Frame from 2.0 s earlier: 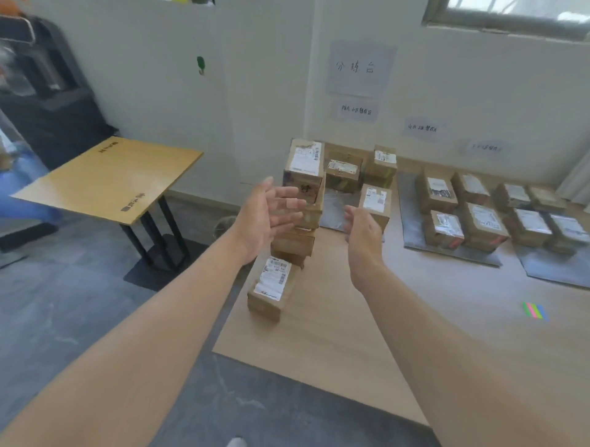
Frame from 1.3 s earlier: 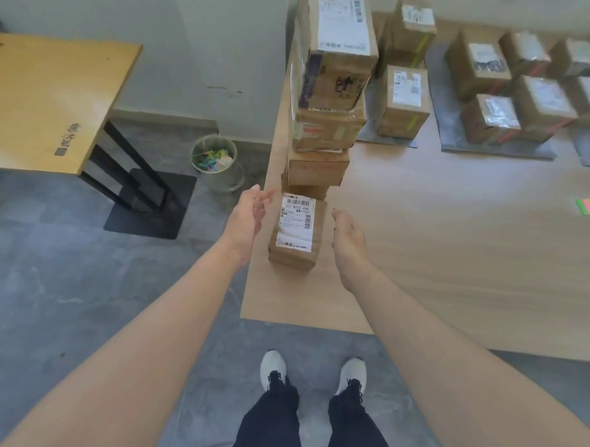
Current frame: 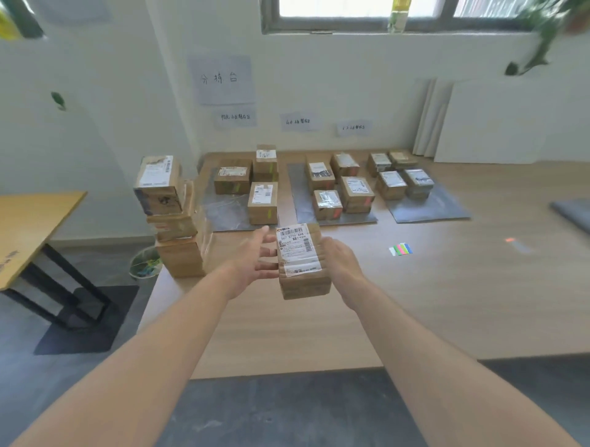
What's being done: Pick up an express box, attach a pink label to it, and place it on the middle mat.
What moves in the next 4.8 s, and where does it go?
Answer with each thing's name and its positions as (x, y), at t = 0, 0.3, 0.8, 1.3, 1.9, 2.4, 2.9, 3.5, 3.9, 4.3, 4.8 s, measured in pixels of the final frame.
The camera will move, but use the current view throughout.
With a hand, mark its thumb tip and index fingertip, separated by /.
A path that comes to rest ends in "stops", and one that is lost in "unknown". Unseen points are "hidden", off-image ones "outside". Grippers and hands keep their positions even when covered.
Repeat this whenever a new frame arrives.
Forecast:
small cardboard box with barcode label: (301, 260) (343, 253) (351, 258) (356, 267) stops
left hand: (268, 229)/(279, 242) (315, 224)/(324, 236) (333, 232)/(338, 241) (338, 246)/(346, 251) (348, 219)/(361, 224) (390, 228)/(400, 233) (396, 234)/(403, 237) (400, 237)/(401, 245) (410, 254)/(407, 258) (407, 257)/(400, 252) (411, 256)/(404, 251)
right hand: (322, 240)/(310, 250) (369, 236)/(356, 245) (375, 246)/(364, 252) (378, 247)/(368, 260) (402, 242)/(398, 252) (422, 240)/(418, 237) (405, 251)/(400, 248) stops

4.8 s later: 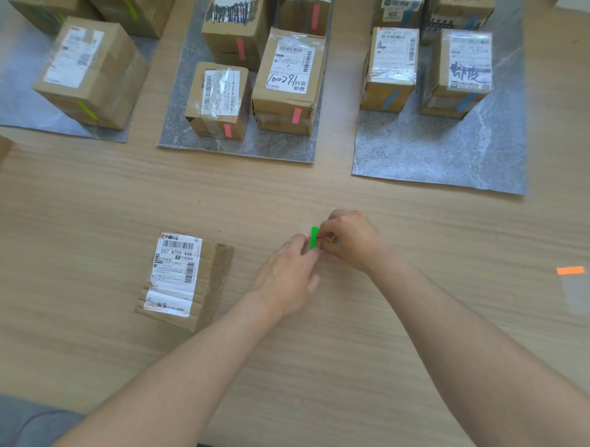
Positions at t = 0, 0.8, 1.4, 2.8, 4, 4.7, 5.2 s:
small cardboard box with barcode label: (183, 280) (183, 280) (183, 280) (183, 280) (73, 265) (97, 41) outside
pink sticky label: hidden (333, 206) (223, 289) (189, 323) (69, 336) (99, 121) outside
left hand: (314, 272)/(316, 250) (311, 250)/(312, 240) (202, 301)/(208, 300) (165, 330)/(165, 327) outside outside outside
right hand: (321, 245)/(321, 240) (339, 218)/(341, 217) (252, 318)/(231, 296) (173, 332)/(186, 319) (54, 338)/(16, 335) (93, 57)/(75, 49) outside

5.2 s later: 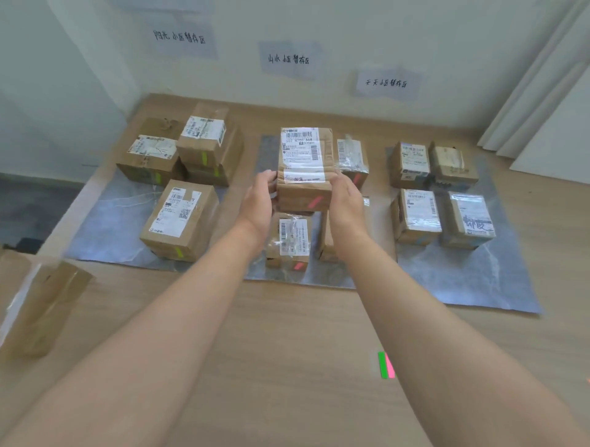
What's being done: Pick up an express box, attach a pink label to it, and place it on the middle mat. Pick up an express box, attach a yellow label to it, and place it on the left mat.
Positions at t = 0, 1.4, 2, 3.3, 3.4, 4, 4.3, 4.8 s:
small cardboard box with barcode label: (305, 168) (304, 153) stops
pink sticky label: (315, 202) (310, 173) stops
left hand: (271, 174)/(295, 179) (227, 171)/(240, 163) unknown

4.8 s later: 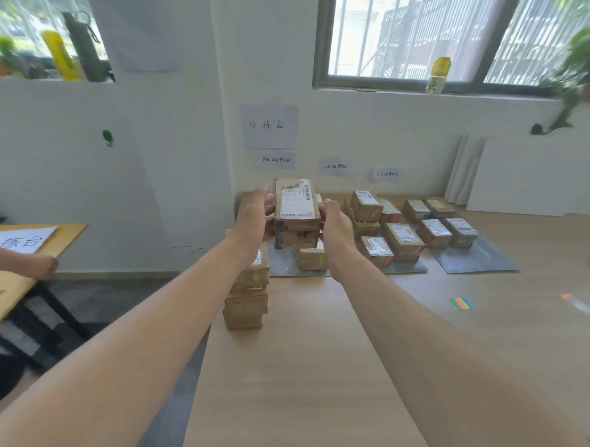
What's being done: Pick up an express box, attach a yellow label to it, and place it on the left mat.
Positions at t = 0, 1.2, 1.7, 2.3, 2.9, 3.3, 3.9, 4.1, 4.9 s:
cardboard box with torn white label: (297, 212) (432, 257) (426, 305) (415, 334) stops
left hand: (268, 189)/(289, 200) (423, 232)/(435, 243) (415, 283)/(430, 296) (406, 320)/(415, 328) (431, 282)/(428, 287) (471, 281)/(470, 288) (466, 286)/(470, 293) (463, 287)/(470, 293) (474, 304)/(469, 307)
right hand: (328, 204)/(306, 208) (475, 255)/(458, 253) (461, 303)/(448, 304) (447, 331)/(432, 332) (475, 309)/(462, 310) (496, 298)/(489, 298) (482, 299)/(478, 297) (475, 305)/(468, 299) (469, 304)/(469, 305)

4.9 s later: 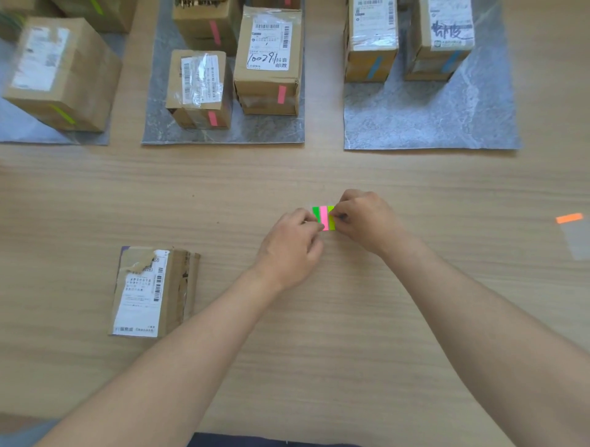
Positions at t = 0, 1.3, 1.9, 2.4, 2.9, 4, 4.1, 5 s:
cardboard box with torn white label: (154, 292) (154, 292) (154, 292) (154, 292) (154, 292) (113, 304) (81, 304) hidden
yellow sticky label: hidden (269, 210) (151, 310) (165, 329) (172, 328) (119, 340) (88, 345) hidden
left hand: (317, 238)/(321, 233) (269, 231)/(274, 231) (113, 343)/(111, 346) (131, 357)/(131, 359) (140, 346)/(145, 345) outside/(70, 320) outside/(28, 323) unknown
right hand: (338, 221)/(339, 221) (276, 244)/(274, 238) (187, 347)/(157, 310) (157, 357)/(140, 326) (146, 341)/(147, 328) (112, 343)/(80, 348) (65, 356)/(39, 351) unknown

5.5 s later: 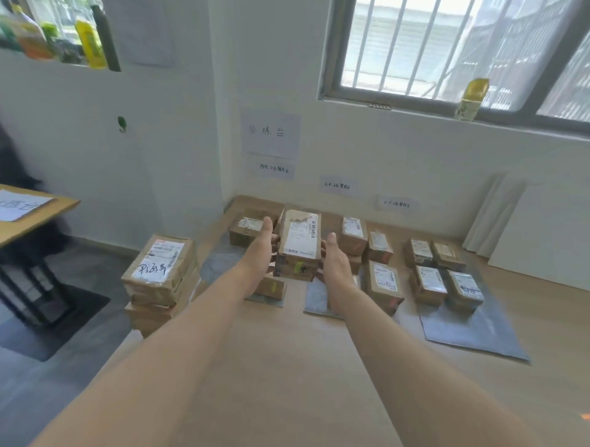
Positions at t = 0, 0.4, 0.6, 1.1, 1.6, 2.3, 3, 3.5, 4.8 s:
cardboard box with torn white label: (299, 243) (276, 243) (274, 245) (273, 253) stops
cardboard box with black handwriting on label: (161, 269) (161, 269) (161, 269) (161, 269) (161, 269) (161, 269) (161, 269) (168, 268) (284, 319)
yellow sticky label: (297, 267) (267, 262) (266, 262) (270, 268) (270, 268) (270, 268) (270, 268) (270, 268) hidden
left hand: (267, 217)/(291, 241) (251, 227)/(269, 238) (250, 222)/(266, 237) (253, 239)/(265, 244) (255, 226)/(268, 235) (208, 250)/(225, 251) (97, 232)/(122, 233) (110, 253)/(133, 261) (246, 308)/(267, 325)
right hand: (331, 232)/(312, 241) (293, 241)/(279, 240) (291, 243)/(276, 244) (289, 250)/(281, 252) (298, 243)/(294, 249) (276, 264)/(263, 266) (186, 248)/(188, 252) (174, 257)/(166, 263) (319, 324)/(294, 326)

